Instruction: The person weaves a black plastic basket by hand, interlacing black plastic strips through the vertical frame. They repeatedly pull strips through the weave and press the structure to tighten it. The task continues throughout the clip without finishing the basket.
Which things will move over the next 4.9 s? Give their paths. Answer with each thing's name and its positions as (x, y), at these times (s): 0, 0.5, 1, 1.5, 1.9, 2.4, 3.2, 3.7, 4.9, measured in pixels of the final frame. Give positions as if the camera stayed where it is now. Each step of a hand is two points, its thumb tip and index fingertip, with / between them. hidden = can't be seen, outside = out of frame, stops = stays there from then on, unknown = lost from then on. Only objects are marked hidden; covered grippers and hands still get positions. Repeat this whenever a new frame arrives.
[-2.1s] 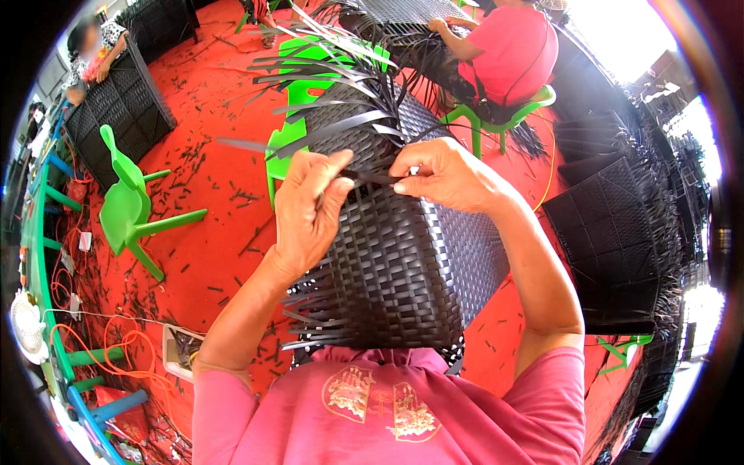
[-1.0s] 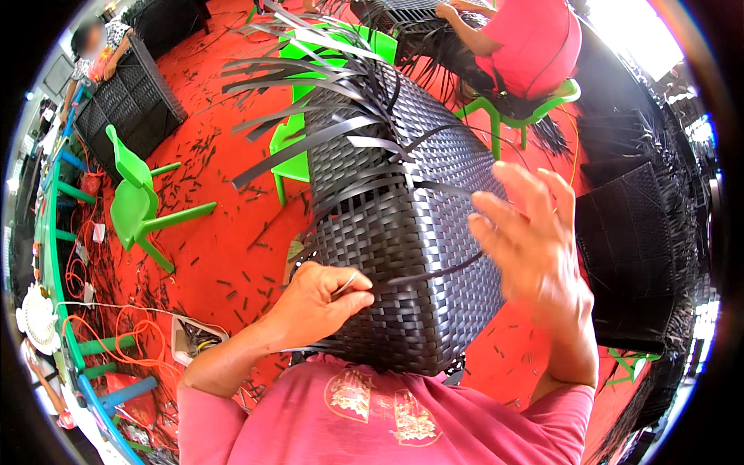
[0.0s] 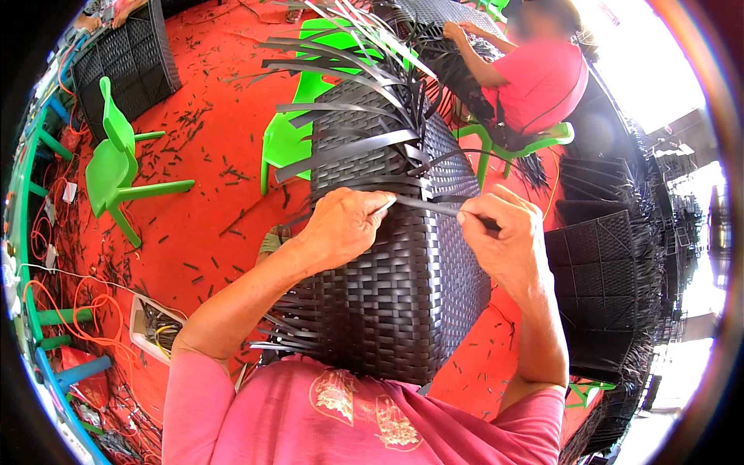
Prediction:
black woven basket: (393, 232) (393, 232) (393, 232) (393, 232) (393, 232) (381, 253) (385, 238) stops
black plastic strip: (430, 206) (440, 202) (438, 200) (431, 201) (421, 198) (364, 219) (371, 189) (374, 193) (384, 183)
flat metal weaving tool: (381, 207) (387, 192) (383, 190) (383, 190) (385, 183) (306, 223) (361, 189) (354, 183) (352, 201)
left hand: (381, 212)/(390, 200) (394, 201)/(399, 195) (396, 203)/(405, 203) (395, 203)/(407, 201) (403, 192)/(402, 197) (345, 218)/(342, 229) (367, 210)/(378, 208) (367, 205)/(378, 205) (354, 223)/(365, 210)
right hand: (470, 217)/(469, 212) (472, 213)/(468, 208) (468, 206)/(461, 202) (461, 208)/(455, 204) (452, 201)/(443, 196) (371, 220)/(363, 203) (394, 204)/(398, 198) (387, 190)/(394, 190) (404, 172)/(407, 171)

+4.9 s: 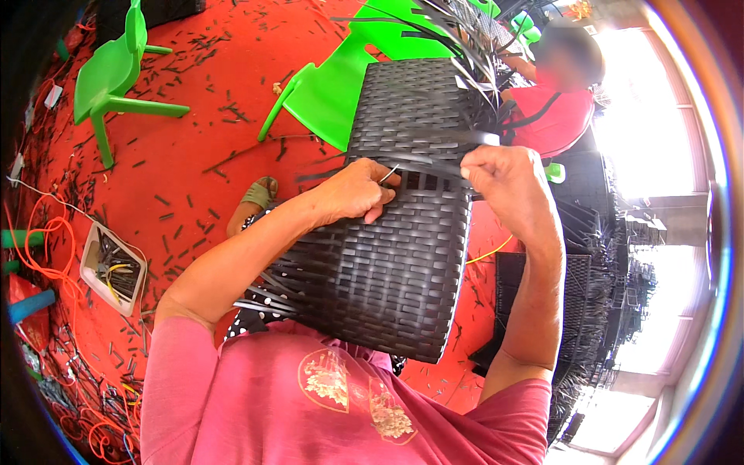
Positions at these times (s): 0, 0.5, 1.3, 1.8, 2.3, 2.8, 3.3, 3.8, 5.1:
black plastic strip: (436, 169) (440, 170) (428, 162) (395, 176) (382, 174) (357, 172) stops
flat metal weaving tool: (388, 174) (398, 174) (404, 157) (355, 162) (376, 171) (334, 147) (325, 176) (339, 182) (342, 171)
left hand: (388, 196)/(394, 187) (405, 185)/(414, 184) (415, 183)/(416, 187) (372, 162)/(379, 174) (377, 191)/(385, 191) (354, 166)/(354, 175) (341, 179)/(350, 176) (344, 181)/(347, 178) (352, 187)/(362, 181)
right hand: (472, 168)/(470, 167) (464, 186)/(464, 188) (446, 188)/(446, 187) (401, 175)/(392, 177) (402, 184)/(402, 185) (375, 169)/(364, 160) (385, 173)/(383, 175) (383, 176)/(381, 177) (387, 180)/(380, 177)

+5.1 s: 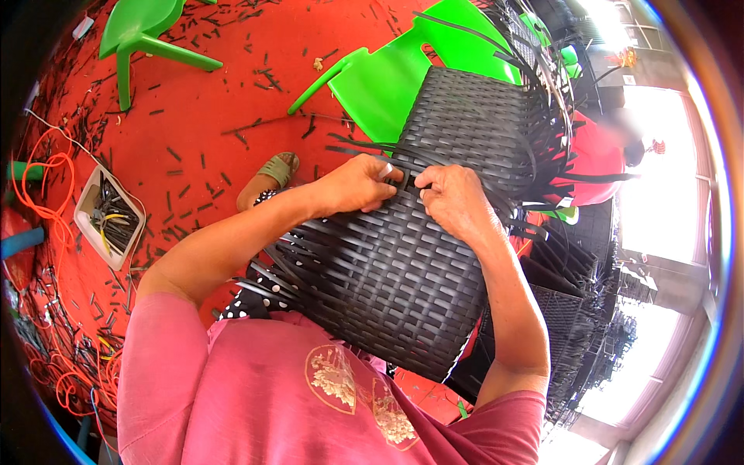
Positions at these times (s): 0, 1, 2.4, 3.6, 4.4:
black woven basket: (428, 227) (429, 224) (456, 223) (510, 238) (462, 222)
black plastic strip: (409, 181) (345, 176) (387, 180) (440, 205) (423, 190)
flat metal weaving tool: (385, 171) (282, 160) hidden (421, 229) (404, 223)
left hand: (392, 190)/(401, 185) (291, 162)/(285, 162) (338, 171)/(335, 168) (472, 244)/(477, 205) (478, 243)/(483, 210)
right hand: (430, 193)/(422, 187) (437, 235)/(438, 218) (475, 269)/(517, 229) (452, 289)/(491, 231) (492, 185)/(512, 161)

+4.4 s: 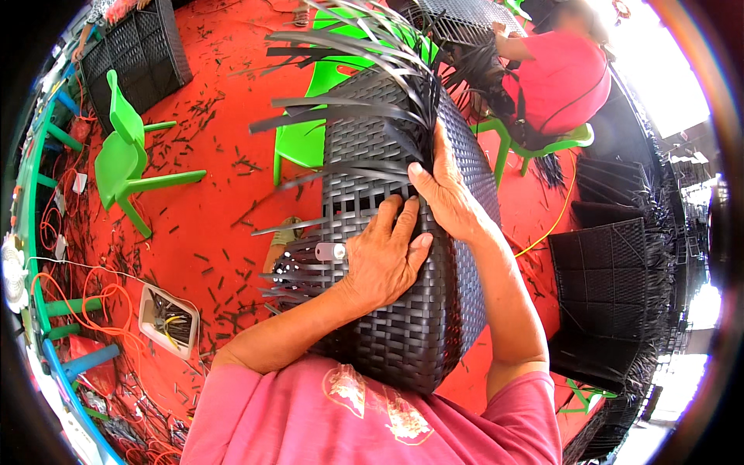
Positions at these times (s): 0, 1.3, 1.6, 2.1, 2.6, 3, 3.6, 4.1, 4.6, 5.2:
black plastic strip: (305, 223) (279, 226) (275, 231) (278, 230) (292, 223) stops
black plastic strip: hidden hidden hidden hidden hidden (370, 283) (364, 244) (454, 228) (480, 246) (331, 316)
flat metal weaving tool: (331, 251) (292, 212) (293, 221) (281, 206) (232, 288) hidden hidden hidden hidden hidden
left hand: (424, 234)/(413, 199) (365, 191)/(359, 192) (363, 193)/(353, 193) (372, 196)/(367, 186) (309, 262)/(313, 245) (316, 330)/(319, 336) (269, 351)/(271, 340) (317, 350)/(315, 344) (341, 326)/(342, 325) (266, 262)/(275, 270)
right hand: (411, 168)/(438, 127) (415, 206)/(459, 142) (416, 204)/(463, 148) (460, 225)/(460, 210) (364, 256)/(354, 229) (426, 266)/(425, 260) (309, 325)/(303, 312) (450, 329)/(435, 312) (413, 334)/(404, 319) (399, 356)/(392, 336)

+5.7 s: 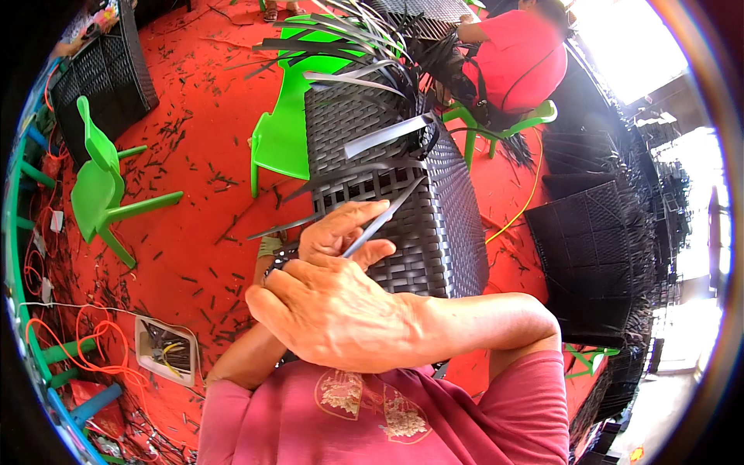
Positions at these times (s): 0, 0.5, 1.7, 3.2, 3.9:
black woven basket: (395, 203) (395, 203) (395, 203) (390, 218) (393, 224)
black plastic strip: (381, 219) (302, 237) (285, 202) (401, 165) (357, 262)
flat metal weaving tool: hidden (276, 248) (325, 277) hidden hidden
left hand: (389, 243)/(384, 202) (359, 218)/(364, 201) (244, 189)/(296, 172) (387, 194)/(397, 197) (392, 180)/(390, 187)
right hand: (291, 314)/(279, 294) (407, 203)/(396, 187) (443, 160)/(428, 148) (430, 180)/(423, 176) (427, 173)/(418, 172)

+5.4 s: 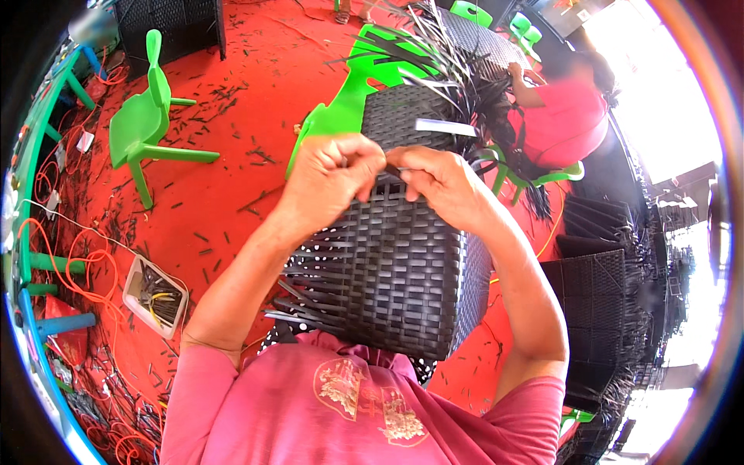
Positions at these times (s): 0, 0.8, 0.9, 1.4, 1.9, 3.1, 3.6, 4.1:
black plastic strip: (391, 170) (406, 186) (405, 184) (409, 184) (411, 189) (407, 190) (405, 188) (397, 192)
left hand: (379, 157)/(382, 167) (394, 196)/(400, 204) (394, 194)/(399, 203) (398, 196)/(394, 203) (407, 199)/(403, 208) (409, 197)/(415, 203) (398, 195)/(407, 199) (400, 203)/(394, 212)
right hand: (405, 176)/(397, 171) (432, 174)/(433, 176) (426, 175)/(425, 177) (430, 178)/(429, 178) (430, 185)/(424, 187) (419, 189)/(420, 190) (417, 189)/(419, 186) (411, 196)/(411, 192)

